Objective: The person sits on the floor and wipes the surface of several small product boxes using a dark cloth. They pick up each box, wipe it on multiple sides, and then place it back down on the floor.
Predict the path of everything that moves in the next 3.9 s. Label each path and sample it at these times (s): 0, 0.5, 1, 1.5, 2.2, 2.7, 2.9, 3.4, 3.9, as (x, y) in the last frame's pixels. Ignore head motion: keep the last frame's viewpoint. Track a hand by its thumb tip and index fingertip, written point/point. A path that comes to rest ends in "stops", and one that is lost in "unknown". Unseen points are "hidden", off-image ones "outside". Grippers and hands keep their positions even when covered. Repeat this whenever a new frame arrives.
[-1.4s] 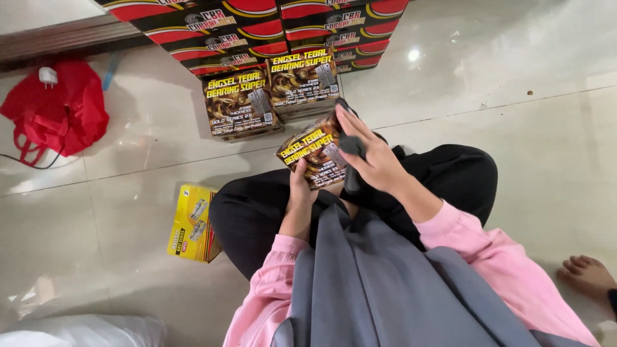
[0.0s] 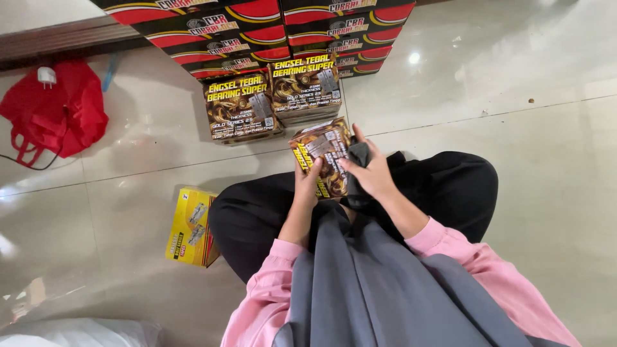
brown and gold hinge box: (323, 159) (320, 168) (309, 155) (306, 154) (313, 150) (325, 160) (319, 166) (316, 163) (313, 163)
dark gray cloth: (359, 169) (320, 147) (344, 191) (340, 178) (346, 179) (354, 159) (341, 152) (347, 178) (346, 175)
left hand: (320, 158)/(301, 145) (295, 151)/(310, 146) (289, 152)/(308, 147) (284, 148)/(307, 142) (296, 152)/(302, 145) (307, 156)/(296, 135) (296, 155)/(312, 148) (289, 157)/(312, 148) (281, 163)/(308, 152)
right hand: (337, 162)/(353, 124) (300, 143)/(301, 99) (326, 204)/(328, 167) (328, 183)/(334, 150) (327, 171)/(360, 138) (337, 166)/(339, 111) (324, 157)/(327, 105) (336, 204)/(323, 168) (330, 182)/(332, 138)

